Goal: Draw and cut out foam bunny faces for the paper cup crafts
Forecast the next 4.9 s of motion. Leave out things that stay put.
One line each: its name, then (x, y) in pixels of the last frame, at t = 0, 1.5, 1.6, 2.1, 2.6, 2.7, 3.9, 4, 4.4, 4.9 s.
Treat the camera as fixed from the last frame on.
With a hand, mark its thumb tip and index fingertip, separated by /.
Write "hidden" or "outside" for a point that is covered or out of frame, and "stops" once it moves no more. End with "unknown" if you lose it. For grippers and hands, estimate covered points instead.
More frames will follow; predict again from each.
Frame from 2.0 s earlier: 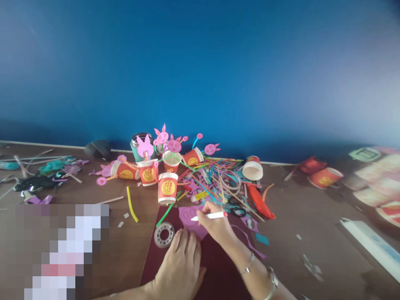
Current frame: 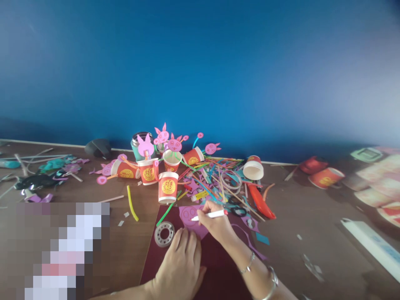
white marker with red end: (210, 215) (210, 214) (210, 214) (210, 215) (218, 211) (216, 211) stops
right hand: (198, 210)/(204, 219) (200, 210)/(205, 218) (200, 210)/(205, 218) (199, 211)/(205, 218) (204, 204)/(210, 210) (202, 204)/(209, 213) (201, 207)/(207, 215) stops

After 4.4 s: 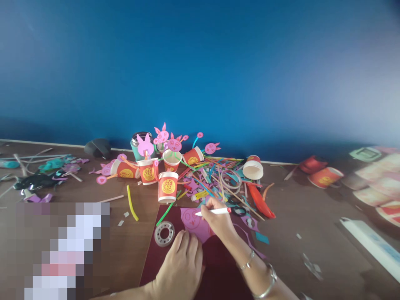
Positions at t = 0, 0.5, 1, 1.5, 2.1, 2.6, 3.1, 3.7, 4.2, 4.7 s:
right hand: (202, 206)/(209, 214) (204, 207)/(209, 214) (203, 207)/(209, 215) (202, 207)/(209, 214) (201, 206)/(208, 214) (196, 209)/(203, 217) stops

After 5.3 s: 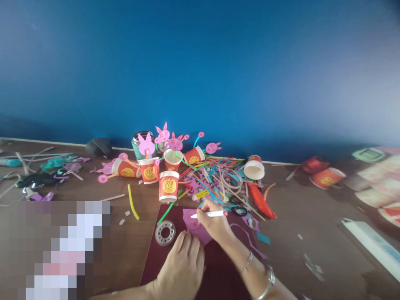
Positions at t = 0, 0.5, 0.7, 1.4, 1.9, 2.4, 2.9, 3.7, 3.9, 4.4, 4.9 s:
white marker with red end: (209, 214) (209, 214) (209, 214) (208, 214) (221, 208) (210, 214) (208, 215) (208, 216) (209, 216) (223, 208) (215, 210)
right hand: (198, 210)/(204, 218) (197, 210)/(203, 218) (197, 210)/(202, 218) (196, 211)/(202, 218) (208, 199)/(213, 209) (197, 208)/(203, 216) (194, 210)/(201, 218) (195, 212)/(201, 219) (196, 213)/(201, 219) (209, 199)/(216, 209) (202, 205)/(209, 214)

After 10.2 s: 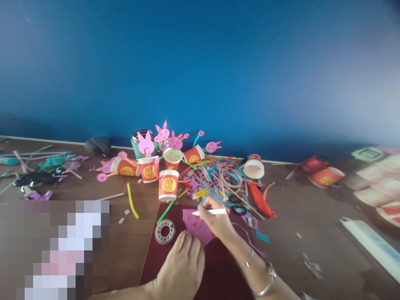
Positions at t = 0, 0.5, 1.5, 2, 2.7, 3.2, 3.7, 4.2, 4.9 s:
white marker with red end: (211, 212) (211, 211) (208, 211) (213, 206) (233, 202) (223, 206) (223, 204) (225, 202) (265, 195)
left hand: (202, 260)/(200, 243) (202, 259)/(201, 244) (203, 258)/(200, 243) (203, 259)/(201, 244) (201, 254)/(199, 238) (201, 256)/(198, 239) (200, 255)/(199, 239) (189, 235)/(192, 233) (233, 233)/(234, 224)
right hand: (198, 206)/(205, 214) (199, 204)/(205, 213) (195, 206)/(201, 214) (201, 198)/(205, 207) (222, 190)/(221, 200) (209, 199)/(214, 209) (209, 196)/(216, 208) (217, 195)/(216, 203) (272, 184)/(261, 192)

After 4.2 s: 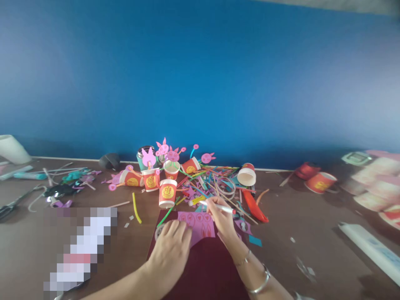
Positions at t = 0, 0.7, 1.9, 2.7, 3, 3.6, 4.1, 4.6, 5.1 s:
white marker with red end: (217, 207) (254, 199) (227, 203) (230, 201) (192, 188) (189, 193) hidden hidden hidden
pink foam sheet with bunny drawing: (196, 226) (196, 226) (196, 226) (196, 226) (196, 226) (197, 229) (198, 208) (197, 214) (196, 191)
black-handled scissors: (229, 213) (229, 213) (229, 213) (229, 213) (229, 213) (227, 210) (239, 199) (222, 199) (221, 202)
red marker cap: hidden hidden (203, 201) (213, 203) hidden hidden hidden hidden hidden
left hand: (185, 238)/(188, 237) (227, 237)/(227, 229) (208, 203)/(206, 203) (223, 201)/(213, 197) (187, 194)/(188, 192) (196, 231)/(197, 213) (195, 198)/(192, 199) (197, 202)/(194, 199) (208, 200)/(204, 195)
right hand: (209, 200)/(209, 208) (257, 188)/(250, 197) (226, 191)/(226, 206) (227, 189)/(224, 199) (237, 209)/(230, 208) (239, 214)/(224, 205) (241, 203)/(233, 189) (214, 203)/(215, 195) (213, 198)/(216, 192)

